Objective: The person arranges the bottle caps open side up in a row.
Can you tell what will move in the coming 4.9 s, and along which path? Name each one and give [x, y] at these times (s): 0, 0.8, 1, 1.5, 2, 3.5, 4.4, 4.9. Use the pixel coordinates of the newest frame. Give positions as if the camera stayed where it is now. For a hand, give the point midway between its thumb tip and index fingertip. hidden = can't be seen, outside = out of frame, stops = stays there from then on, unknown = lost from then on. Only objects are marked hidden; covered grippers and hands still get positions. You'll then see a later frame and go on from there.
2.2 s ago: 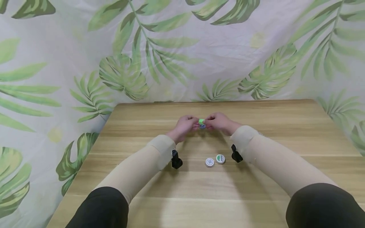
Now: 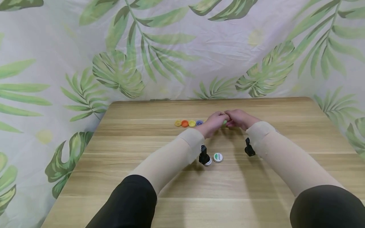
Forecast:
white bottle cap with blue-gray print: [208, 161] [208, 161] [208, 161] [210, 154] [212, 138] [222, 112] [235, 118] [235, 123]
left hand: [220, 117] [201, 123] [194, 138] [199, 149] [202, 136] [213, 111] [228, 114] [229, 117]
right hand: [217, 116] [216, 119] [216, 129] [212, 142] [207, 141] [216, 112] [230, 116] [229, 122]

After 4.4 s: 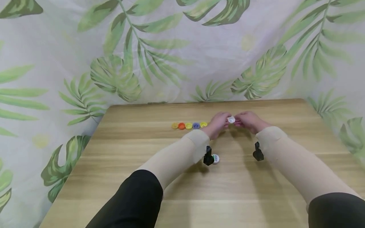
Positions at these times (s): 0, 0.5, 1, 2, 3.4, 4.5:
white bottle cap with blue-gray print: [231, 120] [231, 124] [226, 125] stops
white bottle cap with green logo: [216, 159] [216, 159] [216, 159] [212, 149] [208, 128] [222, 118]
left hand: [224, 116] [225, 119] [204, 121] [199, 141] [198, 126] [210, 112]
right hand: [226, 118] [225, 124] [221, 124] [207, 151] [202, 127] [219, 111]

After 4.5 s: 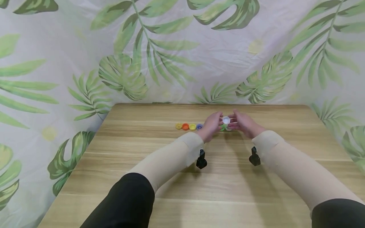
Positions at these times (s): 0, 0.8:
white bottle cap with green logo: [226, 120] [238, 124]
left hand: [215, 114] [232, 117]
right hand: [224, 114] [232, 116]

